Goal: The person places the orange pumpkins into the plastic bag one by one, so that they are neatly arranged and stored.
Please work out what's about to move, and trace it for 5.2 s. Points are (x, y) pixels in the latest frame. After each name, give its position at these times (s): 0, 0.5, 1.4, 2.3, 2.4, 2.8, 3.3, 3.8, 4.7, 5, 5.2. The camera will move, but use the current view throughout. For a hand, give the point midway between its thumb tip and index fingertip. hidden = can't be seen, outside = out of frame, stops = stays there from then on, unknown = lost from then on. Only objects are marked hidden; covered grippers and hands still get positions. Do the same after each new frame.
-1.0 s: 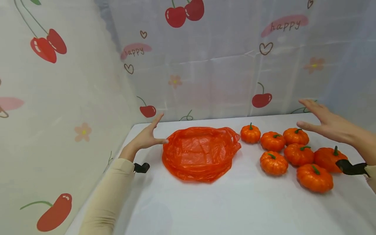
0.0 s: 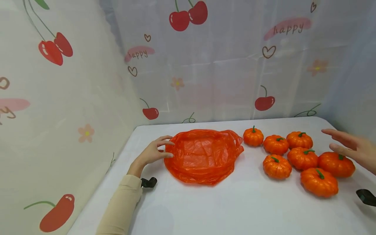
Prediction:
small orange pumpkin: (336, 164) (336, 164) (336, 165) (336, 154) (334, 152) (322, 141) (296, 135) (270, 129) (237, 131) (234, 131) (229, 131)
right hand: (327, 136) (327, 145) (333, 162) (332, 151) (330, 148) (319, 139) (294, 132) (268, 129) (237, 131) (233, 132) (228, 132)

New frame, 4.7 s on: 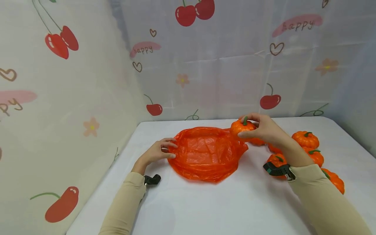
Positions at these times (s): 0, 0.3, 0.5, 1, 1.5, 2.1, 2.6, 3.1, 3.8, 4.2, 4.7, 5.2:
small orange pumpkin: (242, 129) (239, 130) (234, 130) (221, 130) (205, 128) (192, 132) (189, 138) stops
right hand: (242, 130) (237, 131) (233, 130) (221, 131) (204, 129) (191, 132) (188, 139) (188, 138) (196, 131) (209, 133) (233, 136) (254, 144)

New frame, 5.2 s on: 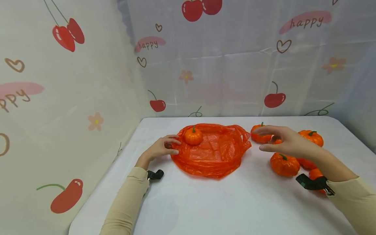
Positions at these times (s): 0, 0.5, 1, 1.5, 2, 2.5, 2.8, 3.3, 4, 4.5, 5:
small orange pumpkin: (319, 180) (319, 180) (319, 180) (319, 180) (319, 180) (329, 184) (328, 182) (325, 169) (304, 149) (277, 141) (255, 134)
right hand: (258, 142) (287, 148) (311, 159) (326, 170) (328, 179) (331, 183) (332, 182) (329, 167) (306, 147) (276, 140) (257, 135)

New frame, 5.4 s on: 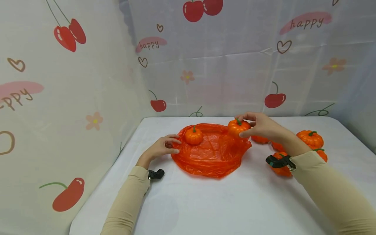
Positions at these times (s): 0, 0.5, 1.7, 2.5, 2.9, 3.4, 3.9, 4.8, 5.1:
small orange pumpkin: (239, 129) (220, 127) (211, 133) stops
right hand: (241, 130) (221, 129) (211, 134) (213, 129) (222, 129) (234, 134) (251, 139) (281, 156) (282, 161)

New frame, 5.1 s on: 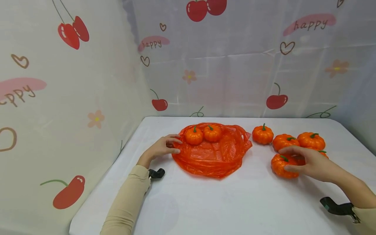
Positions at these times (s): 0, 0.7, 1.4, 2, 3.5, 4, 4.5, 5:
small orange pumpkin: (286, 166) (286, 167) (273, 149) (250, 135) (227, 128) (227, 132) stops
right hand: (283, 162) (284, 168) (271, 149) (248, 134) (226, 129) (226, 132) (226, 134) (234, 130)

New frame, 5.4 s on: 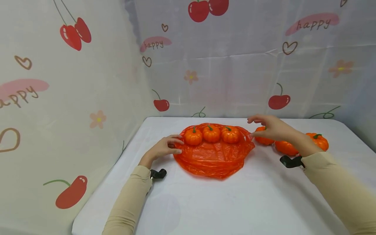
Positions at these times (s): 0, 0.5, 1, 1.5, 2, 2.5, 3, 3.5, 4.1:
small orange pumpkin: (317, 161) (317, 161) (317, 161) (317, 161) (317, 161) (317, 160) (317, 160) (315, 153) (297, 145)
right hand: (251, 130) (272, 135) (295, 142) (312, 152) (318, 157) (318, 158) (317, 160) (314, 153) (295, 144)

